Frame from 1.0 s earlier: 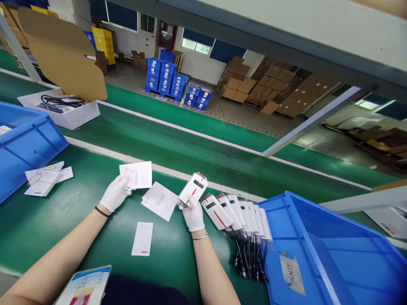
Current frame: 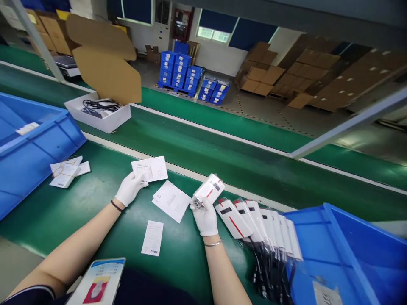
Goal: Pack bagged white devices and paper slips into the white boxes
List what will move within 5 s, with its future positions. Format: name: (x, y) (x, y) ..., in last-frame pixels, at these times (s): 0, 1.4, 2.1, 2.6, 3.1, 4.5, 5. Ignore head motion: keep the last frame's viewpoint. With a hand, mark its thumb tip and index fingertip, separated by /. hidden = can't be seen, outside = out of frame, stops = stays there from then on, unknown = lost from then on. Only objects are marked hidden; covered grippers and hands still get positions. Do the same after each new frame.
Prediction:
bagged white device with cable: (209, 191) (204, 188) (205, 191) (206, 191) (206, 192) (179, 140) (188, 143)
white paper leaflet with small card: (150, 170) hidden (133, 145) (158, 135) (167, 132) hidden hidden
right hand: (202, 196)/(198, 194) (198, 191)/(197, 192) (202, 195)/(199, 191) (203, 195)/(198, 193) (205, 194)/(200, 192) (177, 130)/(178, 135) (182, 129)/(185, 131)

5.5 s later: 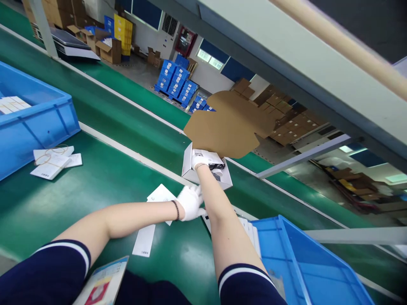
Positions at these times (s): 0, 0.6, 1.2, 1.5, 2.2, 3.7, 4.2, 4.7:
white paper leaflet: (162, 196) (162, 196) (162, 202) (178, 201) (146, 180) (160, 187) (158, 184) (161, 185)
small white card: (144, 241) (144, 241) (144, 241) (144, 241) (144, 240) (150, 190) (147, 187) (149, 186)
bagged white device with cable: (214, 225) (214, 225) (214, 225) (214, 225) (214, 225) (210, 223) (222, 227) (242, 233)
left hand: (209, 208)/(206, 197) (149, 183)/(148, 177) (147, 183)/(147, 177) (146, 179)/(151, 179) (140, 176)/(135, 181) (154, 189)/(152, 186) (151, 186)/(150, 182) (151, 187)/(153, 182)
right hand: (192, 150)/(196, 149) (176, 203)/(180, 197) (175, 205)/(180, 200) (199, 199)/(197, 202) (144, 247)/(150, 223) (211, 234)/(219, 230) unknown

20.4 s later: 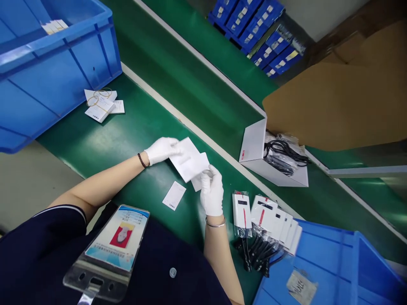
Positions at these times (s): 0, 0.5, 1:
white paper leaflet: (189, 159) (186, 136) (190, 143)
left hand: (186, 153)/(179, 152) (174, 132)/(173, 134) (180, 138)/(177, 140)
right hand: (202, 177)/(205, 169) (172, 200)/(182, 186) (181, 195)/(184, 192)

